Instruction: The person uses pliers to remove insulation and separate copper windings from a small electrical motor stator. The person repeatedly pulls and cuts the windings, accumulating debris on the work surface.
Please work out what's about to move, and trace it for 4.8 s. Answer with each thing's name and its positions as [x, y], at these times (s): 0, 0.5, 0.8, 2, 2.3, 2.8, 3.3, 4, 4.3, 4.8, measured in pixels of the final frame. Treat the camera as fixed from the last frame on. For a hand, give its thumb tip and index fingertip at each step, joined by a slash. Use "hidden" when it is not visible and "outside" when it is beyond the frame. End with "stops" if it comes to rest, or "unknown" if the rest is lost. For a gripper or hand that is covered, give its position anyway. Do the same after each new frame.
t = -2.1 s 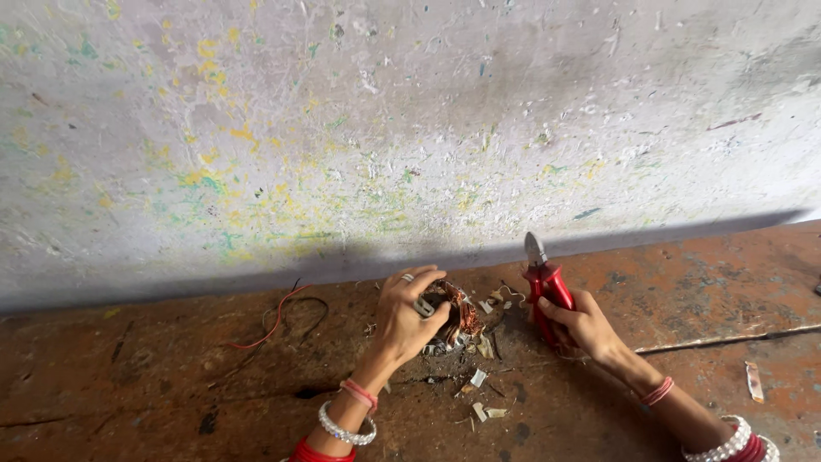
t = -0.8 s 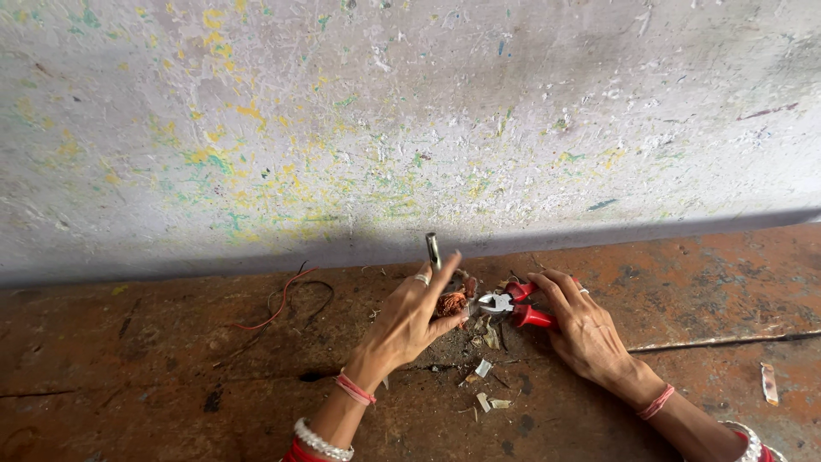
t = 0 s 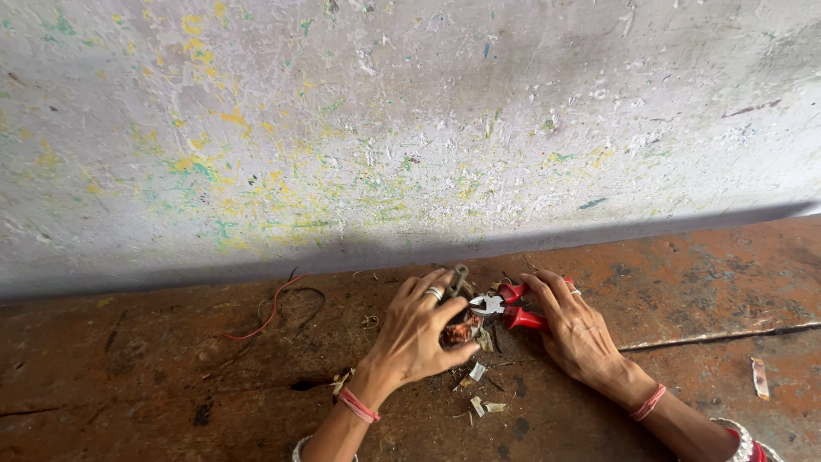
motor stator with copper windings: [452, 318] [450, 313] [450, 303] [451, 300] [452, 297] [435, 291] [440, 296] [445, 295] [444, 293] [439, 291]
left hand: [475, 348]/[460, 307] [458, 345]/[460, 285] [464, 326]/[447, 280] [466, 329]/[451, 286] [467, 326]/[453, 283] [453, 302]/[420, 275] [436, 290]/[434, 274] [457, 300]/[443, 273] [458, 300]/[431, 271] [434, 292]/[428, 263]
right hand: [544, 327]/[529, 275] [546, 326]/[531, 273] [547, 327]/[531, 273] [547, 312]/[541, 260] [542, 313]/[541, 257] [550, 320]/[541, 262] [546, 322]/[536, 265] [541, 318]/[537, 259] [546, 326]/[535, 259] [508, 333]/[513, 274]

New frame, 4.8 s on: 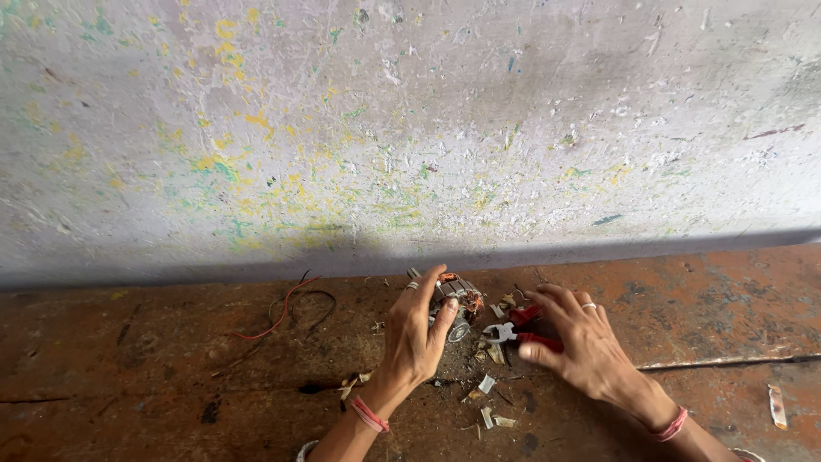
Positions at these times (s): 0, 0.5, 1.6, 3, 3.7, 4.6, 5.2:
red-handled pliers: [527, 330] [541, 325] [529, 318] [530, 299] [513, 290] [503, 301] [523, 320]
left hand: [448, 302]/[442, 272] [464, 306]/[452, 278] [450, 299]/[443, 275] [433, 287]/[447, 280] [466, 301]/[436, 274] [446, 292]/[437, 280] [430, 287]/[429, 280]
right hand: [521, 347]/[528, 287] [467, 319]/[475, 277] [498, 343]/[498, 274] [561, 303]/[530, 251] [531, 289]/[518, 245] [514, 329]/[500, 308] [528, 336]/[524, 323]

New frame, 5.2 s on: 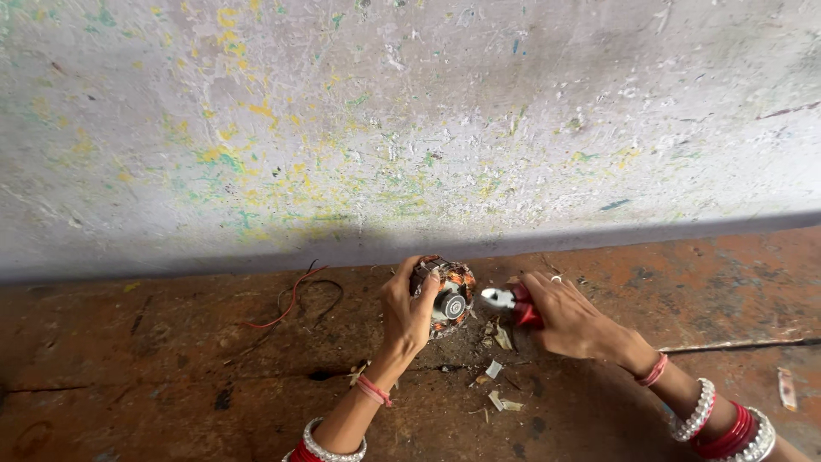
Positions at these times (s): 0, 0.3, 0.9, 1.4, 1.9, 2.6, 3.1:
red-handled pliers: [523, 304] [527, 320] [527, 320] [527, 320] [527, 320] [527, 320] [532, 280]
left hand: [432, 274]/[432, 268] [442, 278]/[431, 267] [438, 277]/[434, 260] [437, 275]/[435, 266] [428, 275]/[430, 269] [420, 269]/[429, 257] [448, 284]/[419, 266]
right hand: [530, 321]/[526, 309] [505, 303]/[502, 275] [460, 288]/[449, 267] [464, 285]/[450, 271] [514, 274]/[514, 271] [553, 350]/[519, 287] [545, 300]/[536, 282]

